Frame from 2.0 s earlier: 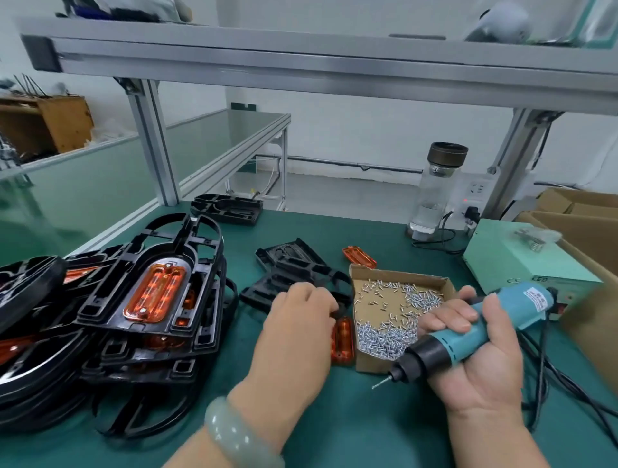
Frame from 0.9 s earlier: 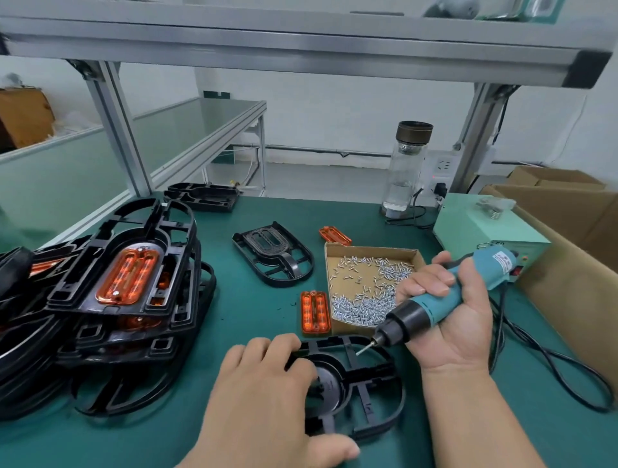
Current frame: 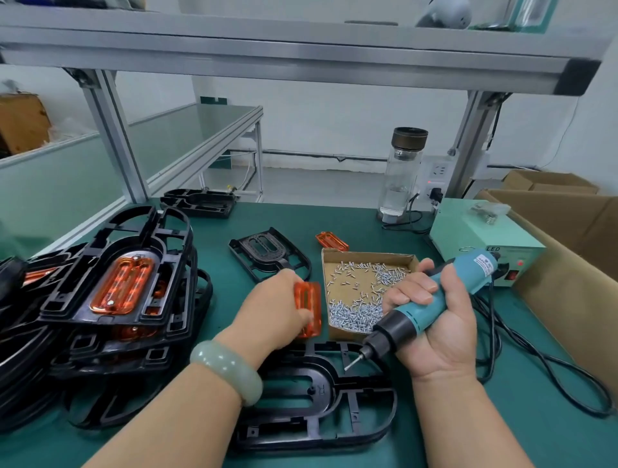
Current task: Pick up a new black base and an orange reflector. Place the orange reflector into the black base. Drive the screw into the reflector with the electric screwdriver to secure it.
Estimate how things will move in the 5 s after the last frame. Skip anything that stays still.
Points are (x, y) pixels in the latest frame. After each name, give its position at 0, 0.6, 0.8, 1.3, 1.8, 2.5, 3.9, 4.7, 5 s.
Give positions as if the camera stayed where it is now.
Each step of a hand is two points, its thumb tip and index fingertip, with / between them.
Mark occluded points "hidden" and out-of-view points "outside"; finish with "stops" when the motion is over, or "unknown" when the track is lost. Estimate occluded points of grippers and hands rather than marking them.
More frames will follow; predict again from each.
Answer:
teal electric screwdriver: (430, 305) (425, 308) (426, 308) (425, 308) (423, 308) (423, 307) (418, 307) (414, 306) (412, 301)
orange reflector: (308, 309) (303, 336) (302, 338) (291, 339) (287, 338) (276, 391) (286, 392) stops
left hand: (311, 312)/(303, 286) (317, 350)/(300, 296) (317, 351)/(305, 305) (298, 316)/(295, 302) (282, 331)/(278, 320) (279, 376)/(266, 368) (339, 293)/(339, 292) (359, 254)/(355, 260) (281, 278)/(280, 268)
right hand: (439, 259)/(427, 262) (438, 266)/(423, 266) (439, 266)/(424, 266) (437, 266)/(422, 267) (433, 265)/(418, 265) (433, 265)/(418, 265) (443, 272)/(416, 263) (427, 255)/(411, 264) (417, 268)/(409, 262)

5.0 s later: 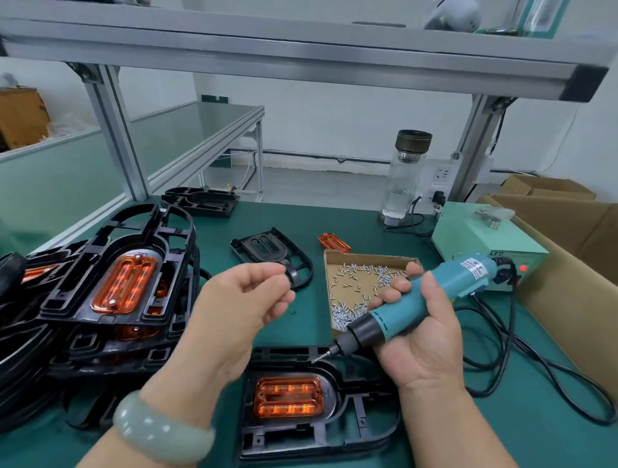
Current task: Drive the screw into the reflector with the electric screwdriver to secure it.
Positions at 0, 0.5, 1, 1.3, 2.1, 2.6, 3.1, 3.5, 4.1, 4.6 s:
teal electric screwdriver: (417, 305) (419, 313) (422, 312) (426, 312) (432, 304) (441, 309) (441, 309) (451, 301) (446, 290) (393, 267)
small silver screw: hidden hidden hidden hidden (313, 341) (312, 332) (312, 335) (328, 366) (328, 388) hidden
left hand: (286, 279)/(285, 269) (288, 320)/(297, 338) (304, 333)/(307, 358) (302, 330)/(314, 350) (306, 338)/(313, 350) (312, 347)/(319, 329) (314, 346)/(315, 325) (309, 381)/(314, 363) (312, 381)/(315, 373) (314, 381)/(313, 374)
right hand: (423, 272)/(415, 266) (430, 272)/(427, 277) (429, 271)/(429, 271) (428, 272)/(431, 270) (426, 271)/(430, 266) (448, 271)/(447, 274) (447, 270)/(444, 271) (432, 263)/(435, 268) (408, 271)/(411, 268) (317, 302)/(327, 275)

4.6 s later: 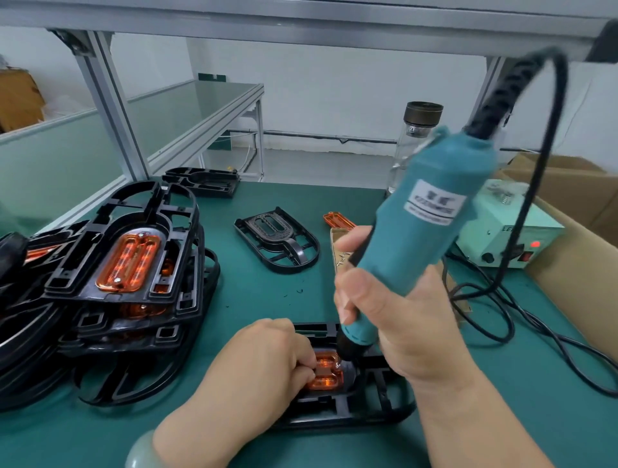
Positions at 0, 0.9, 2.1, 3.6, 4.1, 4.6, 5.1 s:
teal electric screwdriver: (410, 236) (406, 239) (478, 257) (460, 268) (443, 288) (456, 286) (453, 287)
left hand: (323, 357)/(323, 350) (325, 355)/(334, 341) (340, 315)/(343, 310) (342, 245)/(341, 238) (299, 290)/(302, 277) (320, 299)/(327, 315) (321, 296)/(328, 321)
right hand: (330, 274)/(340, 247) (341, 265)/(347, 257) (441, 240)/(432, 236) (440, 241)/(429, 242) (451, 243)/(442, 251) (460, 243)/(456, 253) (449, 242)/(448, 257)

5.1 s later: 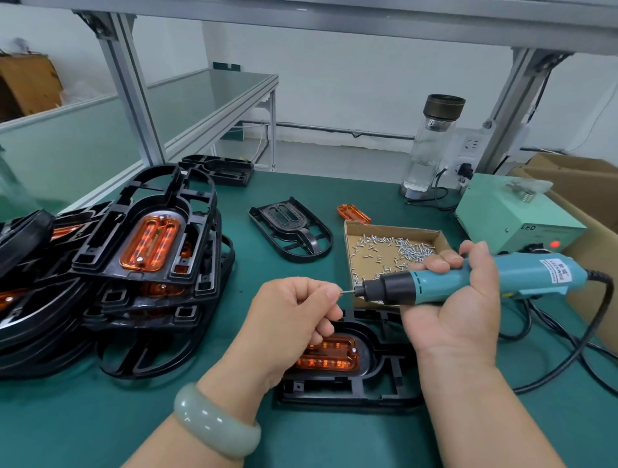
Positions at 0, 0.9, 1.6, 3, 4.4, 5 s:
teal electric screwdriver: (470, 282) (477, 275) (470, 257) (407, 217) (462, 244) (510, 259)
black plastic base: (352, 360) (356, 359) (383, 366) (380, 368) (380, 372) (390, 374)
orange reflector: (326, 353) (326, 352) (363, 358) (364, 360) (366, 362) (365, 367)
small silver screw: (342, 292) (340, 313) (343, 348) (341, 355) (338, 353) hidden
left hand: (336, 284)/(343, 309) (310, 365)/(315, 290) (350, 363)/(344, 290) (354, 368)/(350, 338) (350, 367)/(349, 296) (355, 324)/(348, 287)
right hand: (468, 236)/(467, 251) (465, 235)/(469, 250) (427, 232)/(438, 240) (348, 245)/(344, 233) (405, 253)/(381, 242) (530, 221)/(506, 224)

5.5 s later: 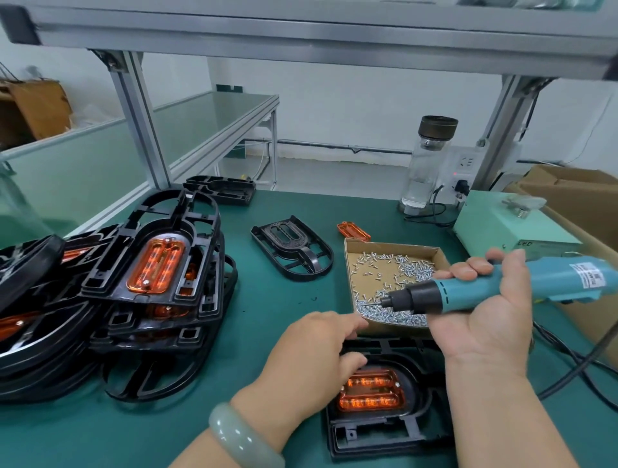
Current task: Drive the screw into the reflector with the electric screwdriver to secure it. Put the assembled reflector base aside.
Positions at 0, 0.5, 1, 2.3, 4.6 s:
teal electric screwdriver: (497, 288) (501, 296) (486, 297) (473, 297) (473, 296)
black plastic base: (391, 396) (365, 388) (264, 320) (151, 222) (146, 244)
orange reflector: (370, 390) (337, 382) (238, 323) (138, 232) (141, 257)
left hand: (369, 343)/(375, 309) (341, 319)/(351, 295) (228, 282)/(238, 259) (104, 220)/(98, 210) (317, 282)/(318, 254)
right hand: (512, 245)/(496, 257) (521, 259)/(506, 272) (500, 267)/(487, 274) (484, 256)/(472, 267) (477, 262)/(471, 272)

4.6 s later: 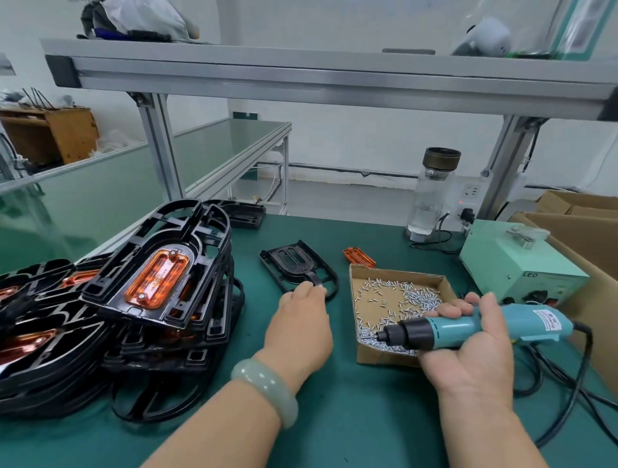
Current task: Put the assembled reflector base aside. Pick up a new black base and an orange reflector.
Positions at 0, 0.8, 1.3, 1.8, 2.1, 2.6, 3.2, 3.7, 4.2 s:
teal electric screwdriver: (475, 328) (486, 329) (503, 331) (507, 331) (510, 332) (497, 331) (489, 328) stops
black plastic base: (297, 268) (312, 243) (301, 382) (323, 412) (317, 404) (326, 398) stops
orange reflector: (359, 257) (359, 257) (359, 257) (359, 257) (359, 257) (359, 257) (361, 258) (336, 275) (327, 287)
left hand: (322, 307)/(323, 280) (312, 220)/(304, 226) (376, 313)/(354, 322) (413, 369)/(414, 344) (351, 433)/(329, 330) (362, 358)/(337, 289) (337, 250)/(363, 242) (328, 276)/(323, 278) (337, 299)/(335, 270)
right hand: (479, 293)/(472, 304) (495, 289)/(487, 301) (512, 289)/(506, 304) (516, 289)/(510, 302) (519, 291)/(513, 303) (505, 291)/(498, 302) (504, 291)/(493, 296) (501, 291)/(490, 295) (494, 288)/(490, 298)

